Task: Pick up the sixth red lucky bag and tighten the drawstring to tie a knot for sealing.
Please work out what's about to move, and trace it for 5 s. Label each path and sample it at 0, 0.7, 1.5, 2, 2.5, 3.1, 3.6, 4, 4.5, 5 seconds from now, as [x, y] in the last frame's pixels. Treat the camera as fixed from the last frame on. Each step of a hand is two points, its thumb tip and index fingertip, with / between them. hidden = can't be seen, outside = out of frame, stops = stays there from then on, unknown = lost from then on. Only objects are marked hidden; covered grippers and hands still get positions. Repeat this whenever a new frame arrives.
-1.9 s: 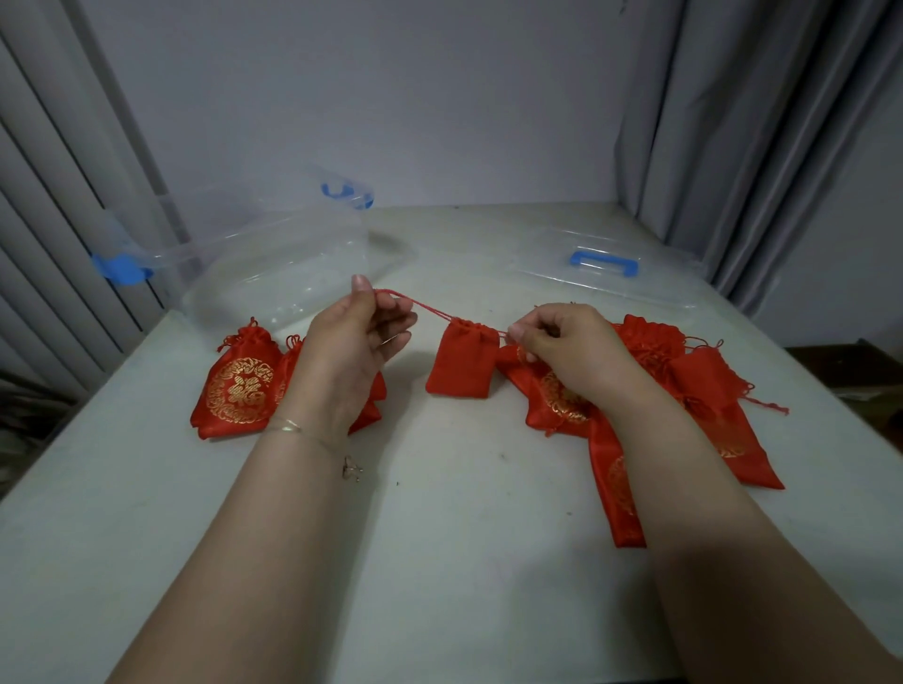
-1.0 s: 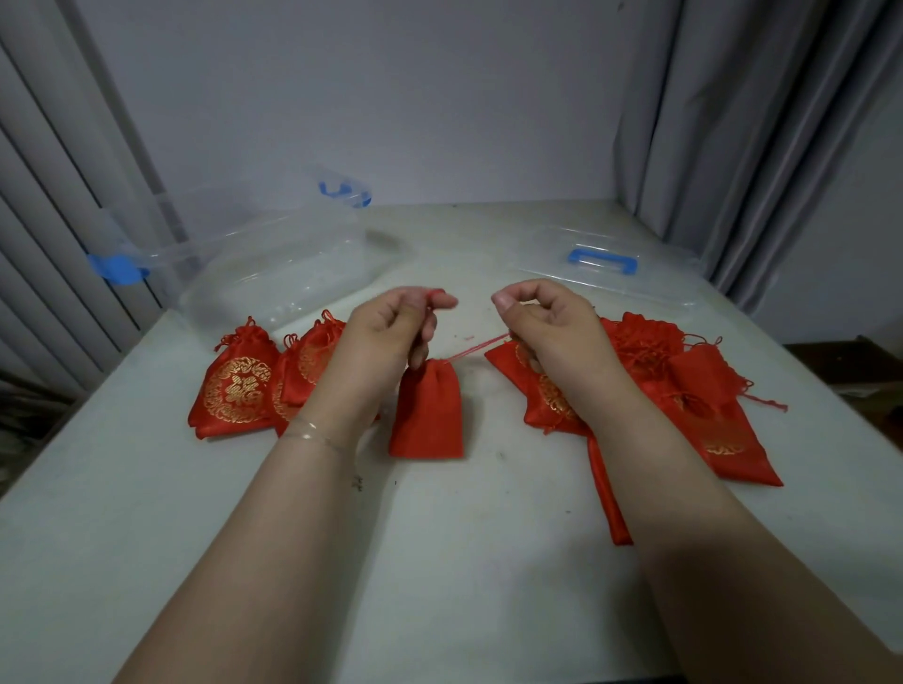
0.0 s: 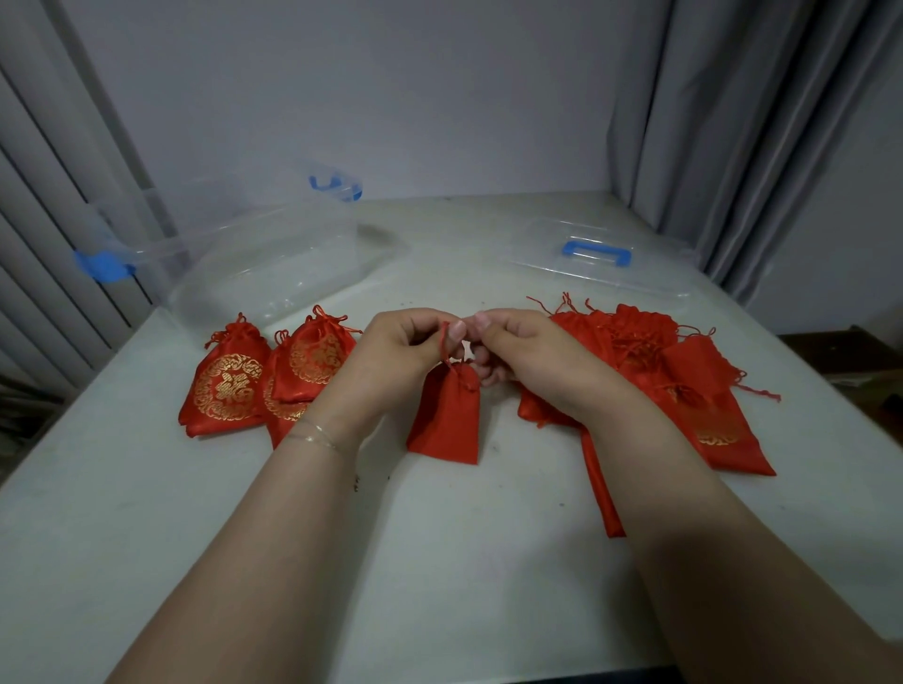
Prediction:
small plain red drawstring pouch: [447, 416] [459, 378] [456, 389] [455, 380] [469, 370] [470, 366] [438, 376] [435, 376] [444, 383] [451, 378]
left hand: [463, 325]/[473, 337] [451, 336]/[454, 324] [448, 324]/[457, 314] [454, 322]/[459, 314] [449, 312]/[435, 331] [478, 324]/[466, 349] [443, 292]/[453, 332] [435, 295]/[441, 331] [456, 356]/[461, 345] [461, 331]/[460, 328]
right hand: [472, 316]/[456, 341] [467, 323]/[485, 341] [461, 328]/[456, 337] [465, 335]/[461, 329] [498, 315]/[496, 323] [492, 314]/[492, 314] [472, 336]/[468, 333] [468, 333]/[466, 326] [451, 337]/[441, 331] [465, 311]/[465, 326]

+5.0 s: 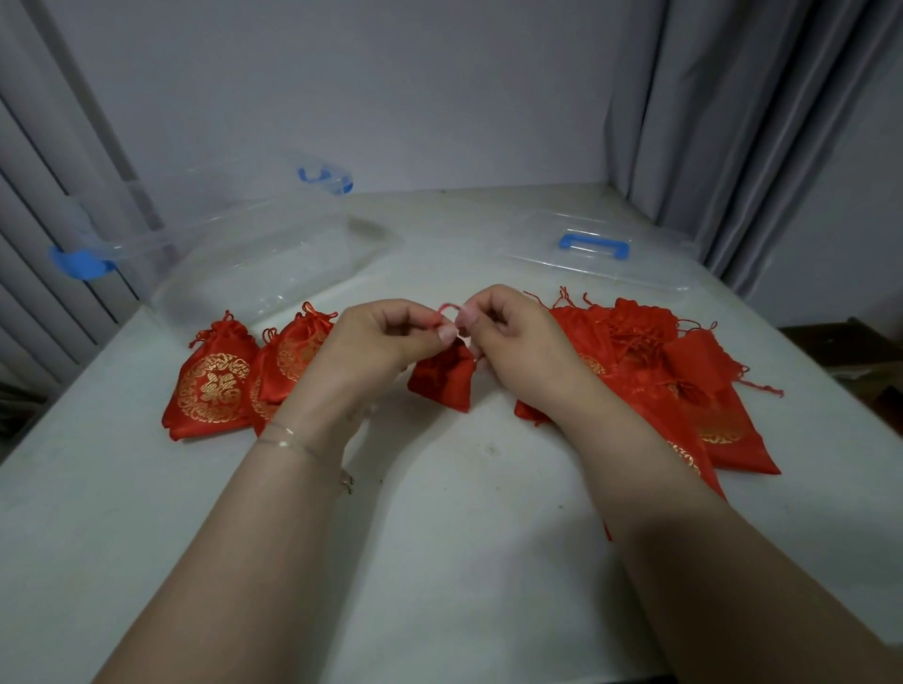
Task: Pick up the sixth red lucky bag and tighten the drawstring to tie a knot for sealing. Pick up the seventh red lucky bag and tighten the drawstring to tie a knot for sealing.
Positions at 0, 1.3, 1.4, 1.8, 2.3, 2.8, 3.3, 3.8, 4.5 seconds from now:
small plain red drawstring pouch: [444, 377] [465, 355] [465, 354] [466, 373] [456, 382] [471, 377] [407, 350] [369, 349] [332, 335]
red satin lucky bag with gold emblem: [529, 409] [529, 409] [529, 409] [529, 409] [529, 409] [529, 409] [529, 409] [549, 393] [476, 364]
left hand: [455, 327]/[454, 324] [435, 313]/[448, 306] [434, 312]/[447, 310] [451, 313]/[456, 306] [455, 315]/[440, 325] [467, 334]/[465, 346] [406, 319]/[386, 300] [366, 309]/[351, 289] [454, 326]/[470, 332]
right hand: [458, 307]/[458, 323] [450, 314]/[449, 329] [450, 313]/[450, 334] [464, 315]/[446, 309] [477, 324]/[471, 325] [482, 320]/[480, 313] [504, 313]/[512, 295] [517, 343]/[550, 323] [482, 298]/[459, 279]

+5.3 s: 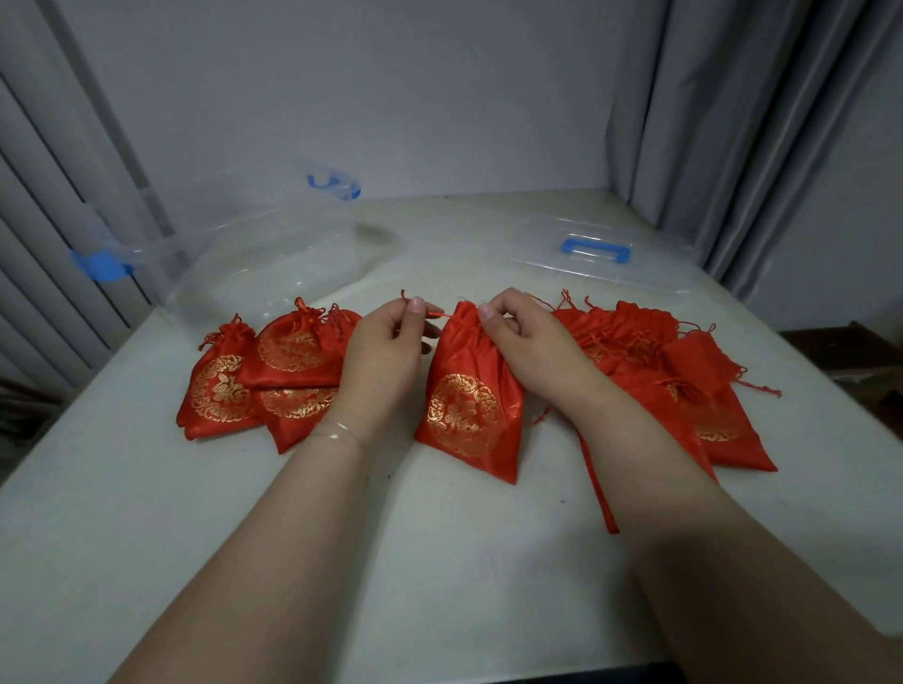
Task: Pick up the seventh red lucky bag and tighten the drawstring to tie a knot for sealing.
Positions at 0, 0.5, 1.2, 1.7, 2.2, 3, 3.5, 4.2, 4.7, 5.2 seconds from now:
red satin lucky bag with gold emblem: [470, 398] [475, 380] [476, 408] [474, 411] [475, 412] [473, 400] [485, 391] [466, 401] [475, 395] [476, 397]
left hand: [415, 295]/[441, 313] [350, 297]/[380, 317] [451, 320]/[472, 325] [459, 345]/[469, 340] [465, 337]/[480, 331] [451, 328]/[451, 319] [458, 338]/[466, 326] [466, 319]/[469, 319] [481, 331]/[465, 350] [494, 330]/[480, 350]
right hand: [477, 304]/[487, 327] [478, 299]/[521, 328] [472, 318]/[496, 346] [444, 333]/[453, 352] [473, 293]/[473, 317] [502, 274]/[504, 298] [480, 310]/[468, 298] [481, 328]/[473, 326] [498, 318]/[493, 315] [489, 322]/[483, 318]

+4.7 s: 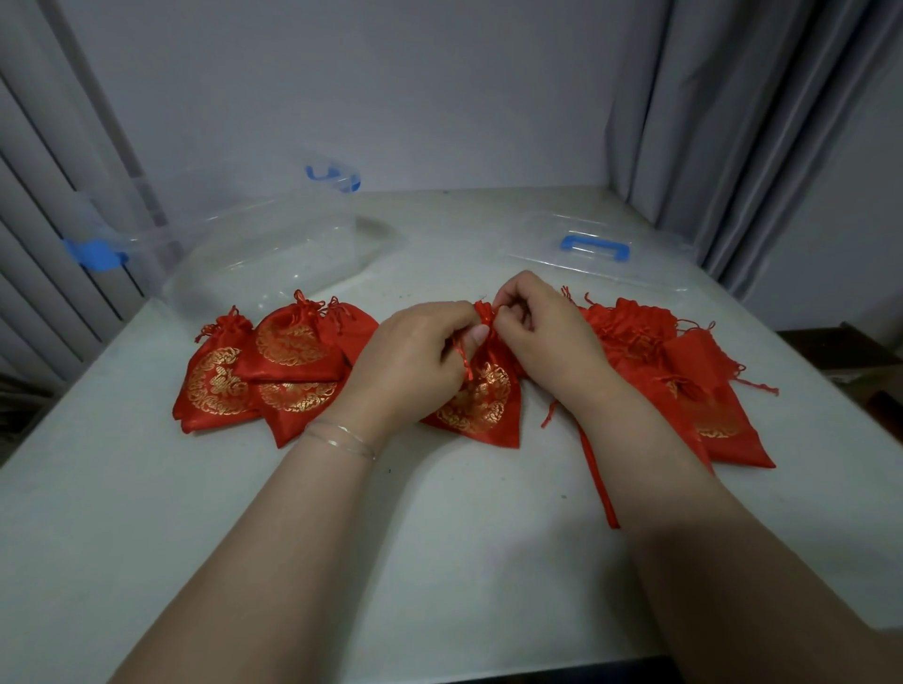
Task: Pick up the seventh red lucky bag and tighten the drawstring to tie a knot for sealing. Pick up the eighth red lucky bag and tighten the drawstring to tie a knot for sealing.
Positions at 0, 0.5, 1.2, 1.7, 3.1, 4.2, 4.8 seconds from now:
left hand: [485, 325]/[468, 344] [498, 324]/[484, 345] [462, 336]/[461, 329] [462, 316]/[467, 313] [448, 325]/[456, 322] [469, 331]/[466, 335] [464, 333]/[464, 344]
right hand: [501, 313]/[496, 310] [491, 317]/[486, 313] [466, 324]/[458, 323] [478, 307]/[465, 297] [464, 320]/[467, 330] [491, 320]/[487, 320] [486, 315]/[481, 306]

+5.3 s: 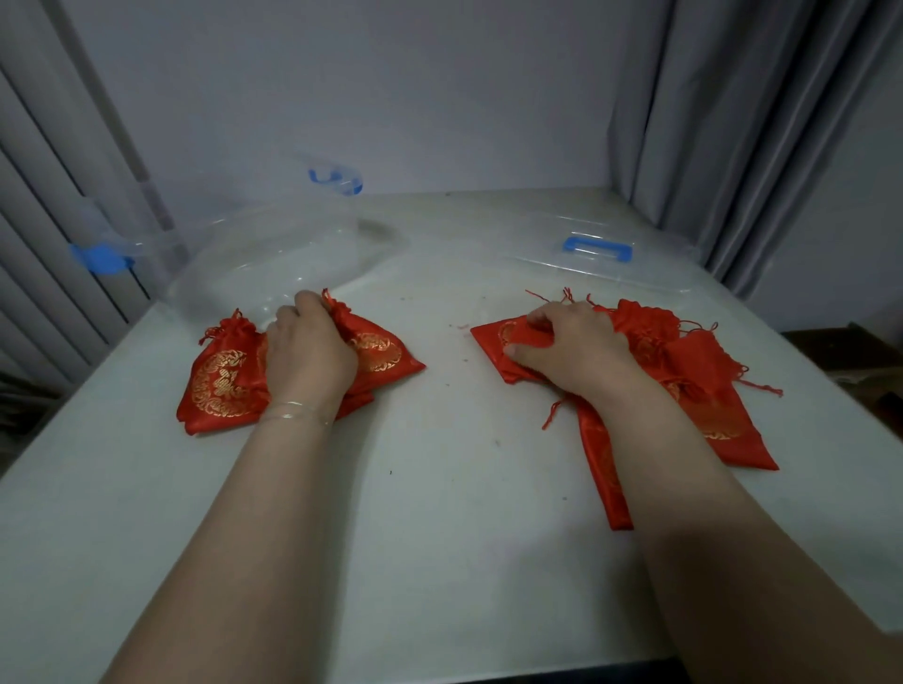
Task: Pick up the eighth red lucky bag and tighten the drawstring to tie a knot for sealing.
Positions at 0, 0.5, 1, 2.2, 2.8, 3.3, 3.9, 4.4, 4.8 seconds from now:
red satin lucky bag with gold emblem: [367, 351] [344, 329] stops
small plain red drawstring pouch: hidden [516, 321] [433, 337] [463, 331] [452, 362] [467, 416] [485, 386] [464, 373] [471, 359]
left hand: [328, 338]/[317, 309] [438, 298]/[457, 321] [426, 307]/[447, 309] [420, 270]/[454, 304] [436, 289]/[449, 316] [495, 356]/[492, 356] [474, 323]/[475, 339] [462, 314]/[471, 314] [465, 329]/[459, 318]
right hand: [504, 348]/[527, 314] [513, 310]/[500, 306] [450, 312]/[440, 305] [517, 283]/[521, 318] [491, 284]/[490, 310] [476, 287]/[484, 313] [478, 291]/[479, 305] [479, 286]/[486, 318] [473, 314]/[478, 325]

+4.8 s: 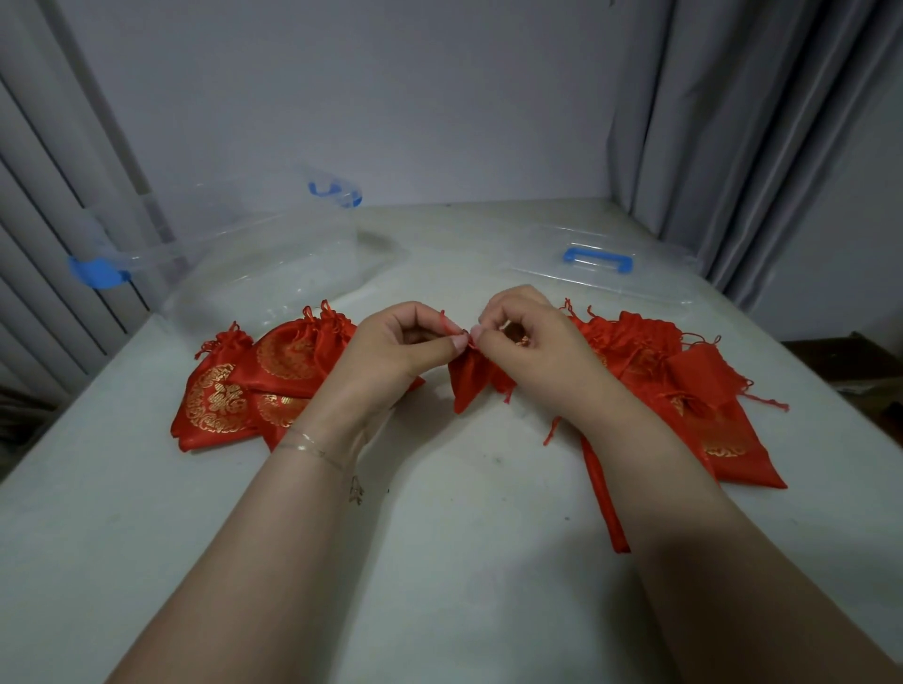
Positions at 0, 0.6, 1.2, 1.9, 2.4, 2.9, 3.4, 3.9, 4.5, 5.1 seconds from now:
small plain red drawstring pouch: [470, 375] [468, 380] [471, 382] [432, 370] [466, 353] [440, 392] [466, 399] [462, 390] [472, 371] [489, 388]
left hand: [464, 344]/[457, 334] [446, 341]/[448, 329] [463, 335]/[473, 335] [415, 293]/[430, 310] [430, 286]/[439, 298] [443, 319]/[436, 318] [457, 372]/[470, 383] [460, 338]/[460, 342] [449, 345]/[451, 346] [460, 338]/[464, 328]
right hand: [472, 329]/[478, 341] [459, 338]/[455, 345] [477, 337]/[471, 339] [468, 352]/[468, 356] [477, 306]/[458, 318] [471, 361]/[481, 368] [453, 341]/[463, 350] [463, 335]/[455, 360] [454, 330]/[454, 337] [464, 322]/[471, 356]

